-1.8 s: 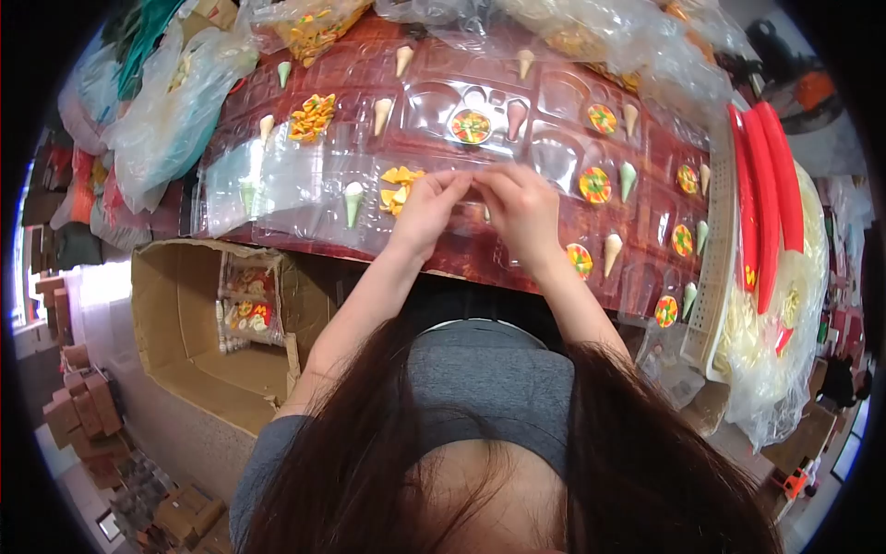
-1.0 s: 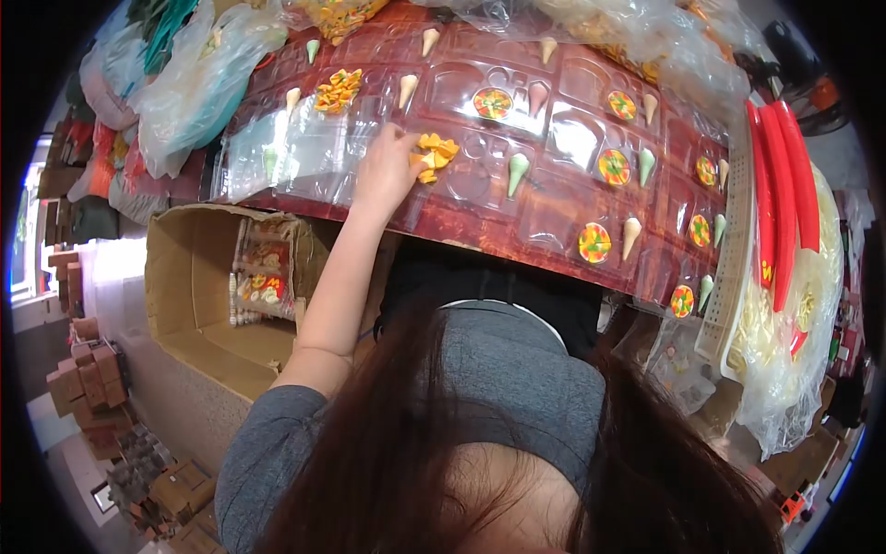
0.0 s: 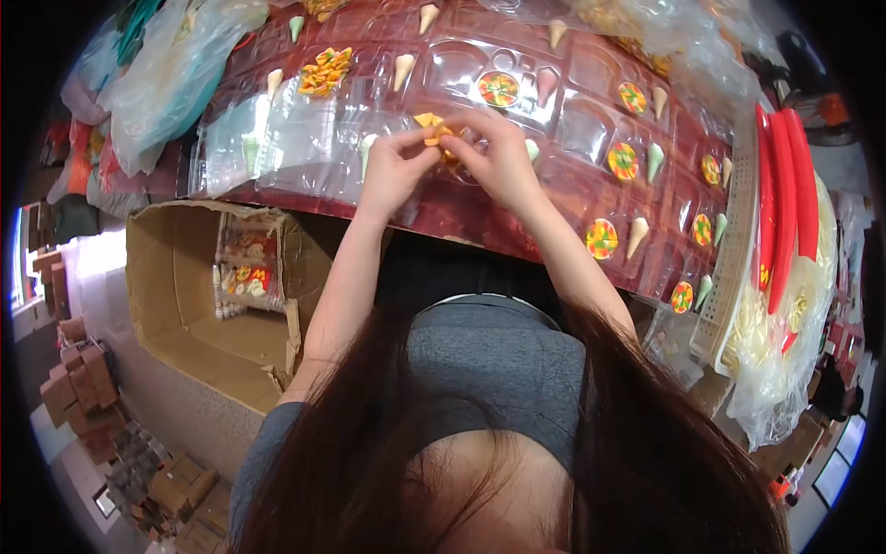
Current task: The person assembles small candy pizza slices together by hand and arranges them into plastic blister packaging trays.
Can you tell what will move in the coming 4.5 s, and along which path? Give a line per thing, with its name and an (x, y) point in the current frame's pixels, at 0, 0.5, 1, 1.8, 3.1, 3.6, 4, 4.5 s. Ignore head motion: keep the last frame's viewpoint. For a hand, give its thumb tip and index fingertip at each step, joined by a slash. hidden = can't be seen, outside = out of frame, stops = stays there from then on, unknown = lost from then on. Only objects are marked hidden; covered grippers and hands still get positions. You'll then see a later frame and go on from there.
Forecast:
candy pizza slice: (442, 133) (458, 153) (464, 153) (472, 152) (462, 162) stops
candy pizza slice: hidden hidden hidden hidden hidden (429, 141) (448, 150) (447, 156)
right hand: (451, 135)/(448, 125) (481, 150)/(477, 144) (455, 151)/(450, 138) (494, 155)/(497, 154) (472, 151)/(464, 142) (470, 168)/(467, 164) (464, 167)/(459, 152) (492, 170)/(493, 164)

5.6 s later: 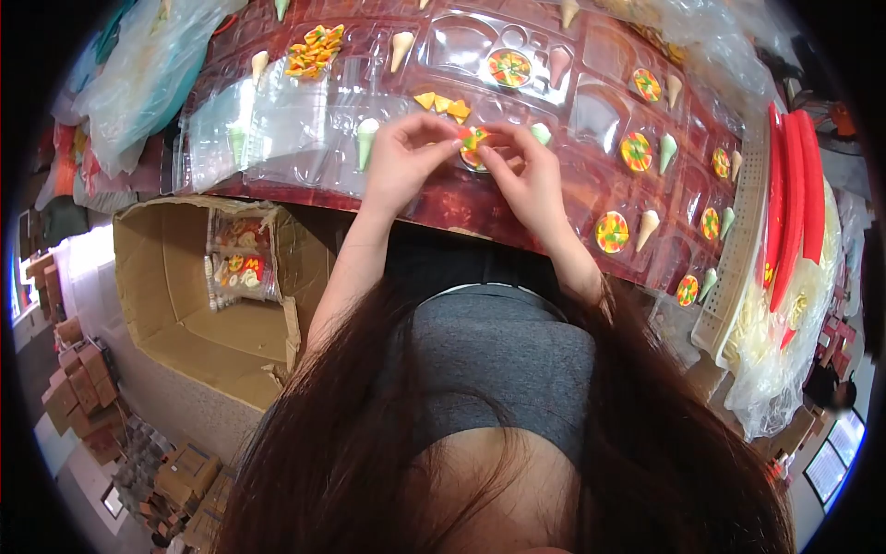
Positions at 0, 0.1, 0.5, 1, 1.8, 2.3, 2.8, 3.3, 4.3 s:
candy pizza slice: (464, 134) (479, 141) (488, 159) stops
candy pizza slice: hidden hidden hidden hidden hidden hidden (454, 104) (432, 97) (490, 42)
left hand: (460, 148)/(463, 137) (467, 151)/(471, 143) (440, 125)/(440, 118) (449, 123)/(442, 122) (473, 155)/(481, 157) (482, 146)/(472, 137) (447, 113)/(437, 96) (434, 111)/(432, 97) (486, 53)/(485, 40)
right hand: (490, 158)/(489, 149) (488, 153)/(484, 143) (503, 155)/(503, 154) (505, 159)/(505, 154) (491, 165)/(489, 150) (702, 314)/(704, 316) (706, 423)/(701, 424) (722, 208)/(726, 190) (549, 33)/(548, 43)

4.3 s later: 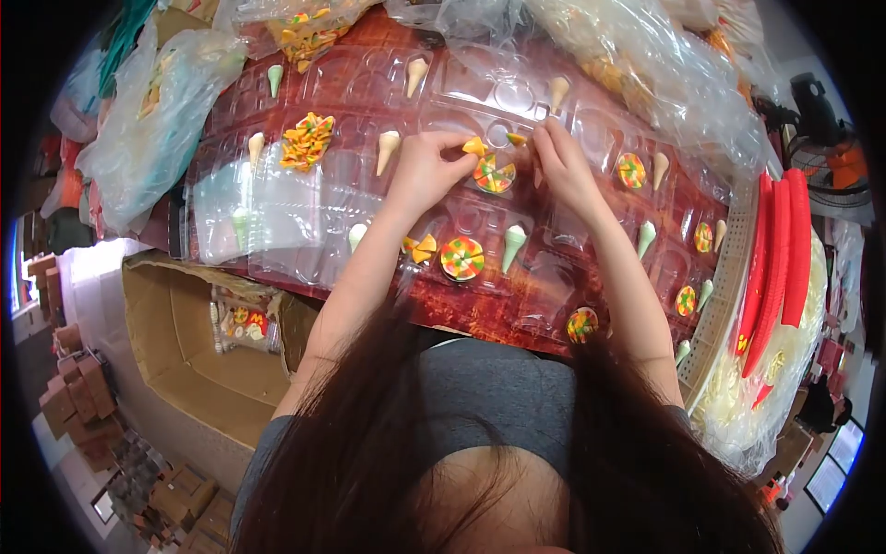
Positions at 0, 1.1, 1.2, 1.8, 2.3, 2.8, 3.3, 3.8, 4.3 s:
candy pizza slice: (473, 145) (490, 170) (484, 168) (480, 166) (441, 152) (418, 191) (425, 268) (430, 332) (422, 333)
left hand: (468, 160)/(469, 142) (485, 178)/(492, 160) (482, 178)/(489, 160) (481, 183)/(492, 167) (444, 170)/(449, 152) (424, 207)/(429, 190) (435, 281)/(441, 260) (437, 339)/(443, 322) (433, 342)/(439, 324)
right hand: (532, 136)/(530, 145) (509, 133)/(504, 148) (514, 132)/(510, 145) (510, 165)/(503, 157) (511, 160)/(511, 156) (531, 178)/(533, 176) (690, 471)/(695, 469) (663, 444)/(659, 443) (683, 458)/(676, 455)

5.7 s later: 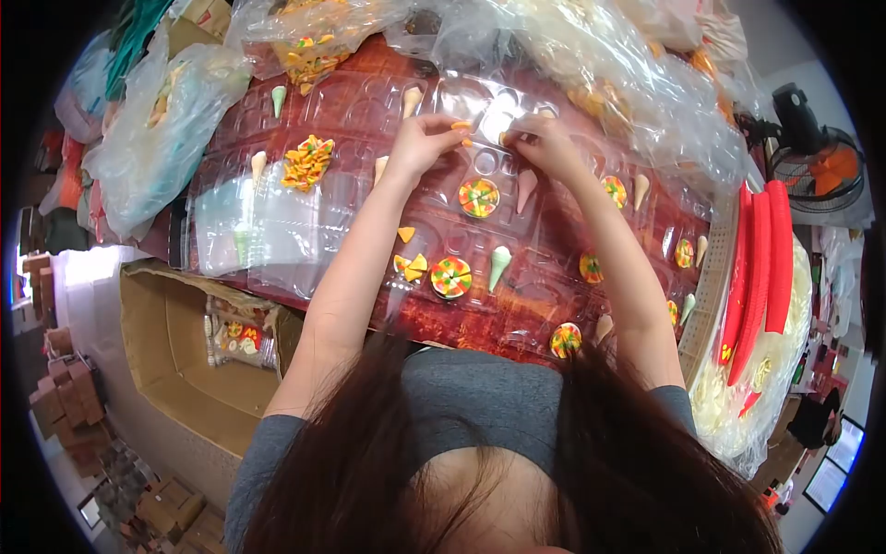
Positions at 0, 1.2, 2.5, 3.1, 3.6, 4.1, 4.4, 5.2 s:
candy pizza slice: (461, 126) (481, 122) (493, 128) stops
candy pizza slice: hidden hidden hidden hidden (430, 197) (442, 195) (449, 194) (448, 172)
left hand: (463, 135)/(462, 128) (475, 135)/(476, 123) (311, 170)/(303, 153) (308, 163)/(305, 153) (427, 185)/(429, 175) unknown
right hand: (515, 143)/(508, 136) (494, 123)/(496, 117) (500, 120)/(499, 112) (477, 144)/(470, 137) (447, 165)/(442, 161) (508, 124)/(510, 118) (509, 123)/(510, 111) (511, 135)/(512, 132)

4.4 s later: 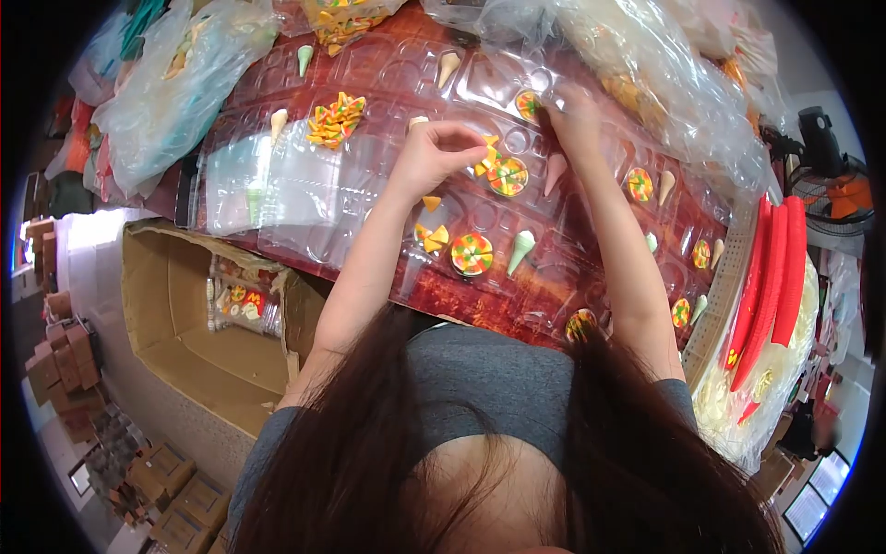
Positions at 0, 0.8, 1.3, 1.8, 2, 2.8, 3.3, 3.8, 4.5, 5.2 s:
candy pizza slice: (482, 165) (482, 143) (490, 141) (452, 139) (394, 145) (372, 165) (309, 235) (313, 254) (326, 252) (334, 251)
left hand: (481, 156)/(483, 146) (477, 136)/(480, 128) (483, 131)/(487, 122) (442, 138)/(443, 125) (386, 141)/(385, 131) (360, 176)/(350, 156) (298, 239)/(294, 220) (299, 259)/(304, 243) (313, 270)/(312, 257) (334, 263)/(326, 248)
right hand: (544, 103)/(546, 91) (547, 115)/(547, 111) (519, 126)/(514, 118) (557, 115)/(550, 105) (550, 110)/(547, 105) (375, 169)/(374, 156) (351, 232)/(352, 230) (343, 255)/(337, 253) (340, 254)/(336, 250) (438, 205)/(437, 198)

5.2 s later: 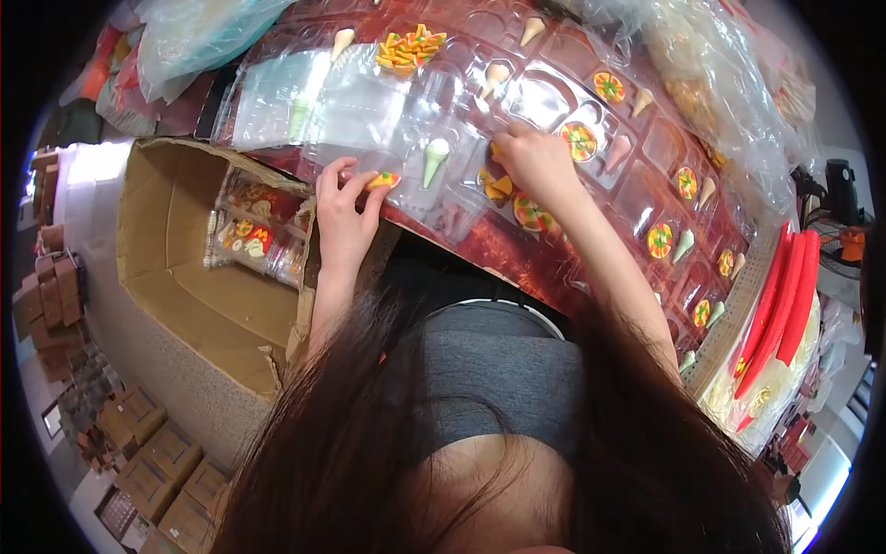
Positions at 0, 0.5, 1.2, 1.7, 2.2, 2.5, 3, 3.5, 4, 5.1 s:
candy pizza slice: (496, 150) hidden hidden (437, 158) (383, 173) stops
candy pizza slice: (504, 184) (504, 184) (412, 168) (339, 161) (361, 175) (363, 180) (356, 163) (366, 170) (374, 166) (381, 162)
left hand: (384, 190)/(381, 172) (486, 178)/(485, 171) (491, 182)/(486, 171) (359, 166)/(357, 156) (356, 184)/(358, 176) (354, 180)/(358, 169) (348, 169)/(349, 157) (351, 170)/(354, 154) (360, 160)/(359, 150) (378, 90)/(377, 71)
right hand: (509, 152)/(509, 145) (539, 157)/(540, 148) (514, 178)/(512, 169) (428, 166)/(430, 157) (399, 186)/(392, 180) (400, 184)/(393, 175) (393, 169)/(382, 159) (395, 170)/(388, 165) (400, 168)/(388, 159) (655, 278)/(659, 276)

